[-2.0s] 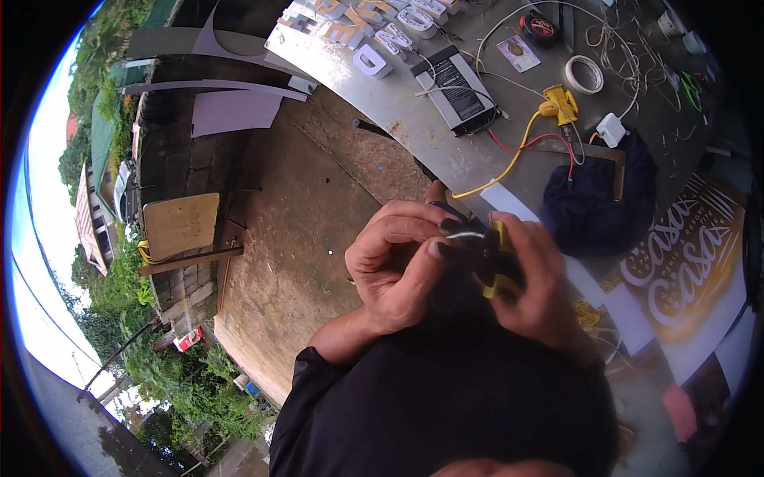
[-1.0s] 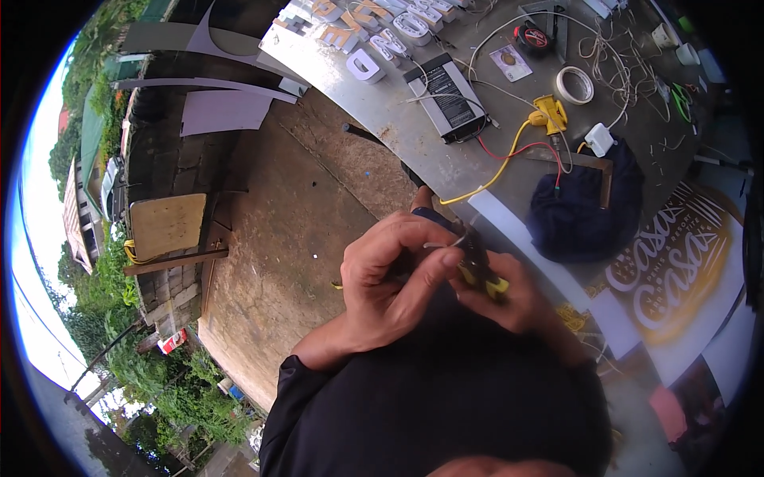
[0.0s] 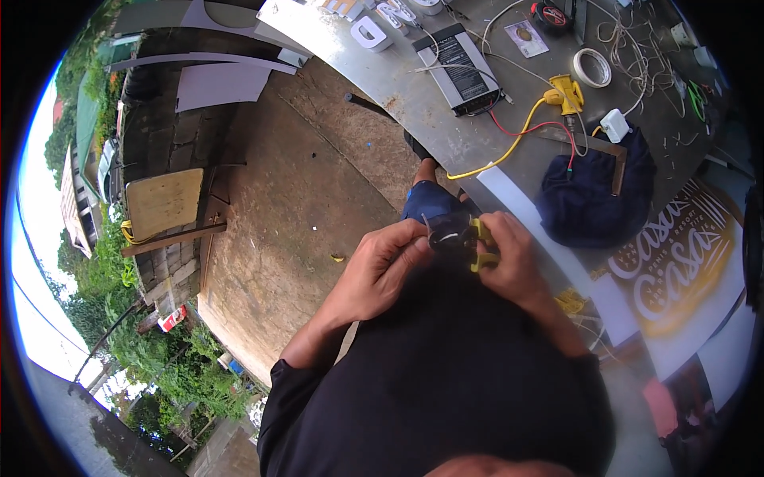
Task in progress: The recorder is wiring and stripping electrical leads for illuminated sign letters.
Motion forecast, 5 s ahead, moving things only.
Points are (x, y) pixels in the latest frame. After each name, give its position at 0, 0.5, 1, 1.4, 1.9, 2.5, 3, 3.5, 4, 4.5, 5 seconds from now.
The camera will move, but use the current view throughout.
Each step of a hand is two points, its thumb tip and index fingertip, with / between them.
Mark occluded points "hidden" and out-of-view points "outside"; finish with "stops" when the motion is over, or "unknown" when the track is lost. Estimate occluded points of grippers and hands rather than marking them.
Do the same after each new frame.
yellow-handled wire stripper: (470, 241) (465, 238) (449, 271) (434, 280) (435, 253) (427, 252) (447, 242) (477, 238) (487, 241) (485, 244) (482, 249)
white two-core wire lead: (430, 240) (416, 230) (400, 273) (379, 284) (274, 251) (313, 200) (344, 187) (413, 203) (442, 212) (442, 221) (434, 228)
left hand: (427, 243)/(427, 246) (400, 229)/(412, 226) (407, 281)/(370, 286) (379, 285)/(351, 299) (311, 275)/(296, 276) (362, 216)/(313, 227) (332, 190)/(355, 192) (406, 209)/(414, 203) (432, 219)/(440, 209) (434, 229)/(440, 218) (423, 235)/(428, 222)
right hand: (479, 240)/(483, 223) (472, 239)/(484, 228) (454, 280)/(454, 256) (444, 296)/(434, 265) (437, 275)/(447, 253) (438, 272)/(440, 239) (444, 265)/(455, 213) (459, 252)/(476, 210) (466, 256)/(485, 209) (466, 256)/(484, 210) (483, 255)/(501, 205)

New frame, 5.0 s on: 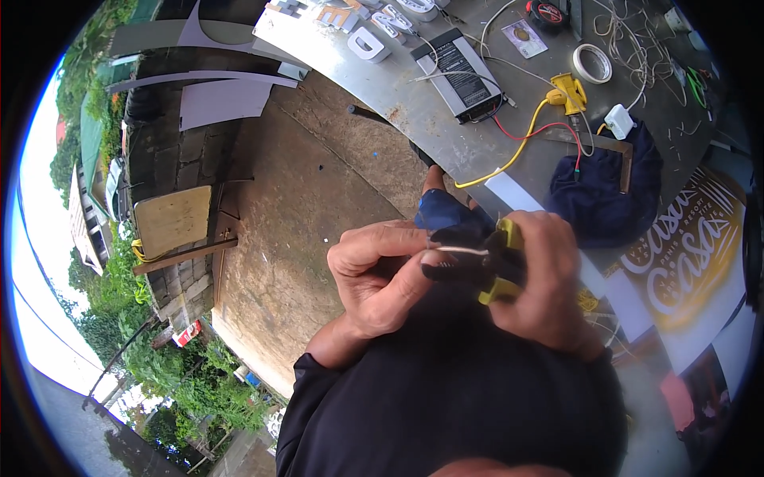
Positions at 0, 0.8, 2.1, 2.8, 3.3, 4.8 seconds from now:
yellow-handled wire stripper: (492, 262) (489, 254) (485, 251) (484, 251) (465, 291) (453, 260)
white two-core wire lead: (442, 248) (450, 233) (449, 224) (452, 232) (416, 296) (304, 223)
left hand: (431, 255)/(436, 242) (441, 241)/(444, 238) (439, 231)/(431, 228) (441, 241)/(436, 243) (419, 299)/(401, 309) (365, 266)/(308, 264)
right hand: (493, 268)/(509, 218) (466, 270)/(482, 243) (461, 268)/(479, 242) (467, 270)/(478, 247) (469, 296)/(476, 278) (458, 282)/(473, 260)

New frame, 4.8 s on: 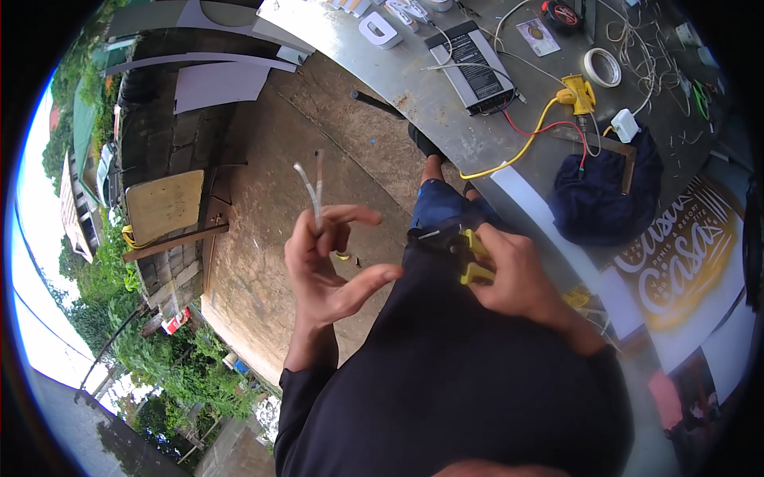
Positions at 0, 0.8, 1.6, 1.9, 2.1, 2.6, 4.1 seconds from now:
yellow-handled wire stripper: (463, 250) (508, 221) (488, 261) (512, 244) (520, 254) (519, 253) (536, 236)
white two-core wire lead: (318, 209) (329, 128) (467, 167) (494, 184) (506, 182) (491, 166) (511, 206)
left hand: (384, 256)/(320, 253) (327, 136)/(349, 129) (421, 160)/(448, 146) (441, 192)/(459, 214) (416, 174)/(414, 188) (496, 169)/(493, 159) (500, 214)/(496, 194)
right hand: (468, 273)/(484, 251) (495, 250)/(502, 213) (484, 281)/(499, 192) (502, 271)/(518, 181) (514, 281)/(512, 197) (514, 281)/(507, 197) (525, 264)/(552, 200)

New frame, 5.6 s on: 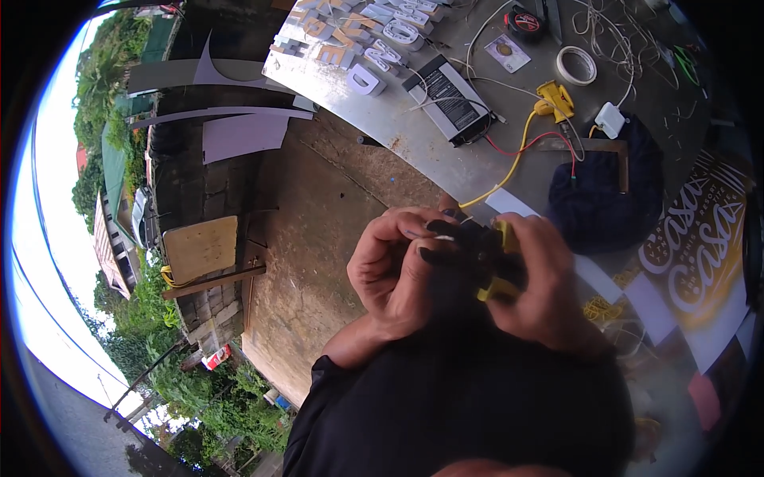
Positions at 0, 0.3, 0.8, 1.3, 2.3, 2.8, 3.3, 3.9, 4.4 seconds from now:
yellow-handled wire stripper: (489, 255) (490, 256) (489, 248) (484, 245) (469, 281) (506, 259) (448, 290) (461, 253) (400, 267)
white two-core wire lead: (427, 235) (427, 233) (436, 224) (440, 219) (420, 276) (379, 316) (361, 272) (320, 253) (320, 253)
left hand: (422, 246)/(420, 229) (427, 244)/(424, 228) (430, 229)/(425, 219) (432, 224)/(427, 215) (419, 276)/(416, 293) (377, 317)/(368, 327) (402, 296)/(347, 300) (309, 260)/(340, 263) (305, 246)/(308, 229)
right hand: (492, 274)/(502, 220) (491, 273)/(503, 216) (479, 268)/(483, 227) (472, 273)/(471, 245) (477, 282)/(479, 265) (471, 314)/(475, 296) (458, 306)/(462, 284) (473, 280)/(469, 240) (405, 281)/(389, 237)

